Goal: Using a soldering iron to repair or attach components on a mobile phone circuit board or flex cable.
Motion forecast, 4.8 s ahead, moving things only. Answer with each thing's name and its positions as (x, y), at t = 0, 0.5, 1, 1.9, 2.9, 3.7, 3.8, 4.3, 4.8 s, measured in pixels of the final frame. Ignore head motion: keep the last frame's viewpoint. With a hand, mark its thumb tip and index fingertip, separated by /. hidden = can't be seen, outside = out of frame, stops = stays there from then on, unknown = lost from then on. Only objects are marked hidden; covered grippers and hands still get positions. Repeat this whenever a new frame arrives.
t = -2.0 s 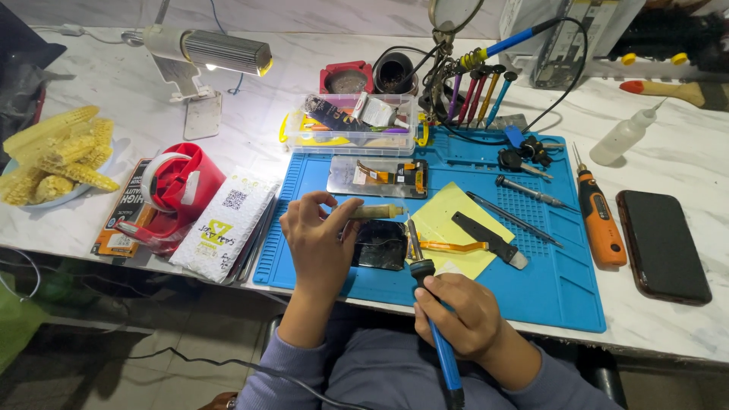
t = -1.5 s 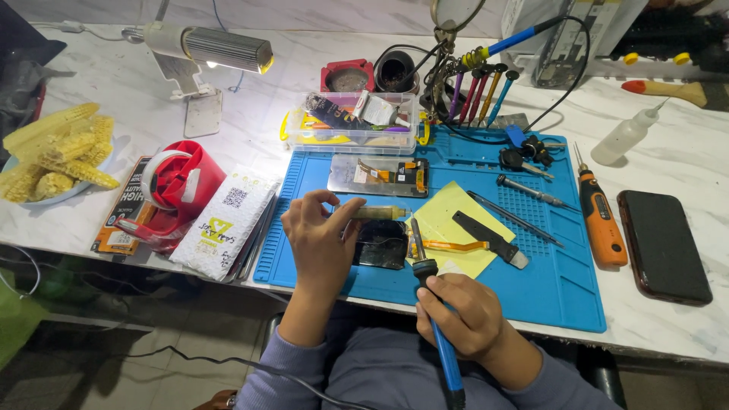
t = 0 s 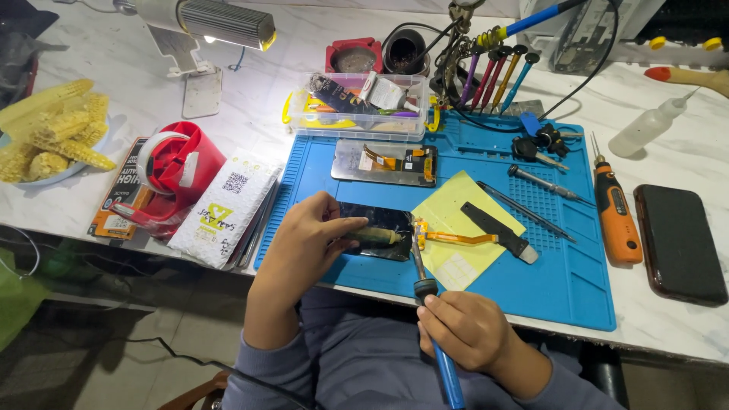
blue soldering iron: (439, 342) (434, 334) stops
yellowish flux syringe: (371, 235) (371, 232) (373, 232) (375, 231) (377, 232) (378, 231) (379, 231) (374, 225) (344, 161)
left hand: (355, 239)/(365, 220) (357, 234)/(364, 218) (356, 236)/(364, 218) (356, 240)/(366, 224) (360, 245)/(358, 237) (363, 244)/(362, 236) (363, 242)/(363, 236) (354, 239)/(358, 220) (325, 178)/(327, 164)
right hand: (419, 330)/(420, 314) (414, 313)/(416, 303) (414, 310)/(414, 302) (414, 309)/(413, 298) (413, 310)/(411, 299) (419, 308)/(414, 296) (419, 306)/(415, 294) (416, 307)/(412, 295) (416, 308)/(416, 300)

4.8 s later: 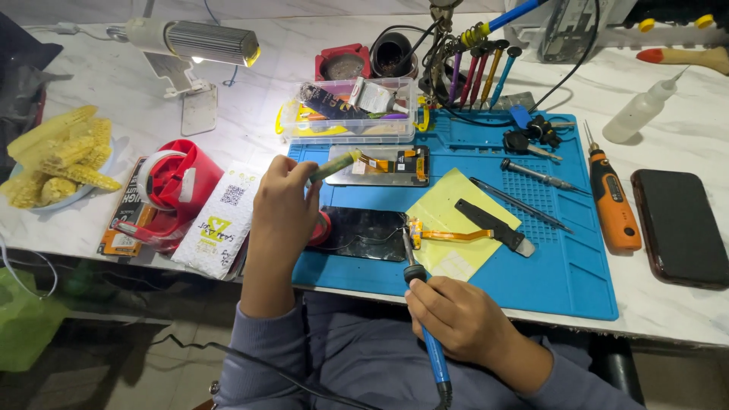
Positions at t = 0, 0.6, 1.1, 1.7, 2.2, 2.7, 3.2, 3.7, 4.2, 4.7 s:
yellowish flux syringe: (334, 166) (312, 112) (327, 110) (316, 106) stops
left hand: (316, 184)/(317, 170) (307, 137)/(292, 131) (318, 128)/(306, 117) (374, 250)/(370, 236) (373, 241)/(365, 241) (361, 232)/(366, 239) (363, 234)/(372, 244) stops

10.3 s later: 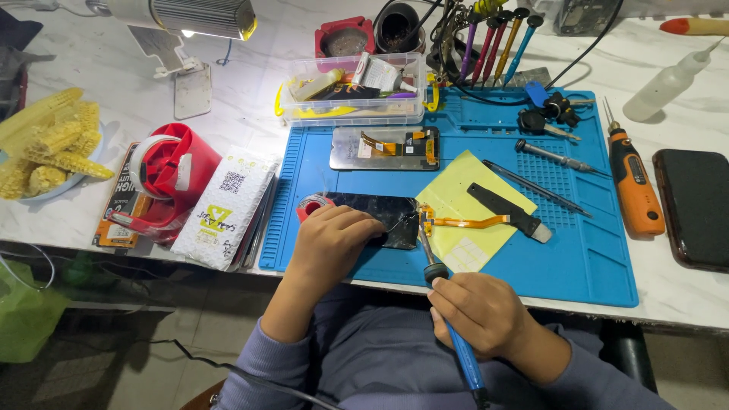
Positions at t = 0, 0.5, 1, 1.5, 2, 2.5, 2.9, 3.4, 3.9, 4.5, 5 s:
blue soldering iron: (454, 330) (460, 326) (455, 325) (455, 323) (449, 322) (453, 325) (452, 327) (459, 324) (456, 327) (470, 339) (466, 331)
right hand: (435, 305)/(431, 296) (440, 304)/(435, 292) (432, 302)/(431, 290) (433, 300)/(431, 290) (431, 298)/(426, 289) (432, 300)/(429, 290) (432, 303)/(429, 293) (436, 299)/(433, 289) (434, 303)/(431, 293) (448, 315)/(441, 305) (444, 306)/(438, 297)

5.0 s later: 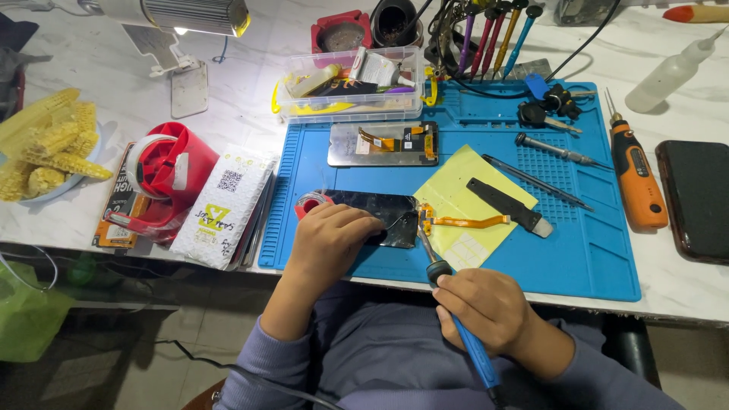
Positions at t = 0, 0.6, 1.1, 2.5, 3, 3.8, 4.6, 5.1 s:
blue soldering iron: (465, 329) (476, 339) (472, 331) (470, 338) (470, 332) (470, 331) (471, 327) (468, 322)

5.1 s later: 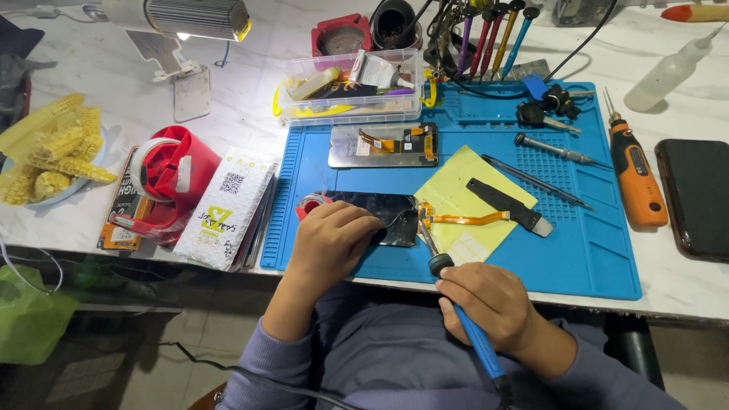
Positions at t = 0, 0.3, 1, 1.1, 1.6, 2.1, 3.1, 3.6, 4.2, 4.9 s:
blue soldering iron: (468, 321) (468, 321) (467, 318) (466, 319) (469, 319) (476, 318) (486, 327) (482, 327) (460, 314) (459, 309)
right hand: (442, 297)/(440, 286) (443, 299)/(439, 285) (442, 294)/(438, 281) (441, 297)/(438, 283) (446, 296)/(442, 283) (450, 293)/(446, 280) (459, 302)/(455, 292) (454, 302)/(450, 292) (431, 293)/(430, 280) (432, 288)/(431, 275)

